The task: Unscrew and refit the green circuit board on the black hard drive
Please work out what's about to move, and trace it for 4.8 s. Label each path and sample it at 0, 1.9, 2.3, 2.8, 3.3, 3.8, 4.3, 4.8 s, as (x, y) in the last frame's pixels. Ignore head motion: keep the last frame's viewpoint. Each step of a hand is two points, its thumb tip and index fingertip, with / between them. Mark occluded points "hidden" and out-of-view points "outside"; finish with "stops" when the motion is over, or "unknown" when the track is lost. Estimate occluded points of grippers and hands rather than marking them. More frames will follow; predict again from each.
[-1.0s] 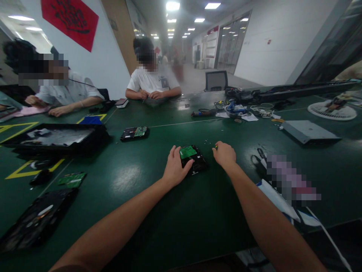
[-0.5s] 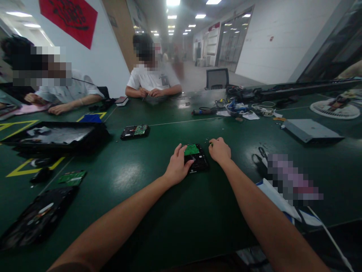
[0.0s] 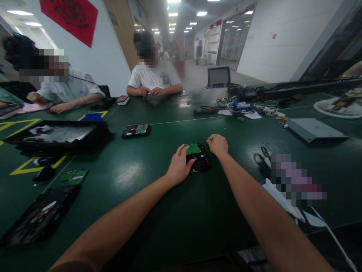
yellow and black screwdriver: hidden (222, 146) (224, 150) (226, 154) (222, 156) (221, 159) stops
left hand: (192, 159)/(190, 146) (193, 159)/(191, 144) (194, 156)/(188, 140) (197, 155)/(193, 140) (199, 160)/(197, 145) (198, 154)/(197, 146) (197, 156)/(198, 146) (196, 156)/(199, 148)
right hand: (208, 140)/(208, 140) (212, 138)/(212, 135) (215, 135)/(216, 135) (217, 140)/(217, 140) (212, 142)/(213, 143) (206, 145)/(209, 146) (205, 145)/(206, 147) (204, 147)/(205, 147)

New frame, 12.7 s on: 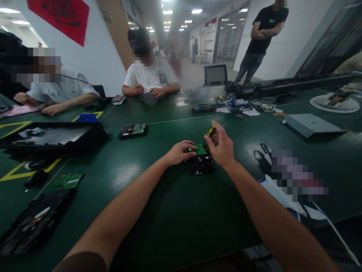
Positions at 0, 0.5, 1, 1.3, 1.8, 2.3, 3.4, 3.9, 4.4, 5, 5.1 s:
left hand: (196, 155)/(198, 149) (196, 154)/(198, 149) (196, 154)/(198, 149) (196, 155)/(198, 149) (196, 154)/(198, 149) (196, 154)/(197, 149) (196, 154)/(191, 153) stops

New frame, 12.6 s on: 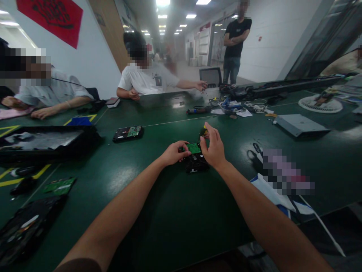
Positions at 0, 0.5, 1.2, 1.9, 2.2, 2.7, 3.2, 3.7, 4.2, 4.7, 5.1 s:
right hand: (202, 138)/(205, 122) (201, 138)/(204, 123) (201, 138)/(205, 124) (202, 137)/(205, 123) (203, 138)/(205, 123) (201, 138)/(204, 124) (202, 137)/(204, 122) (203, 137)/(205, 123) (203, 136)/(204, 126) (201, 135)/(200, 128) (202, 133)/(200, 132)

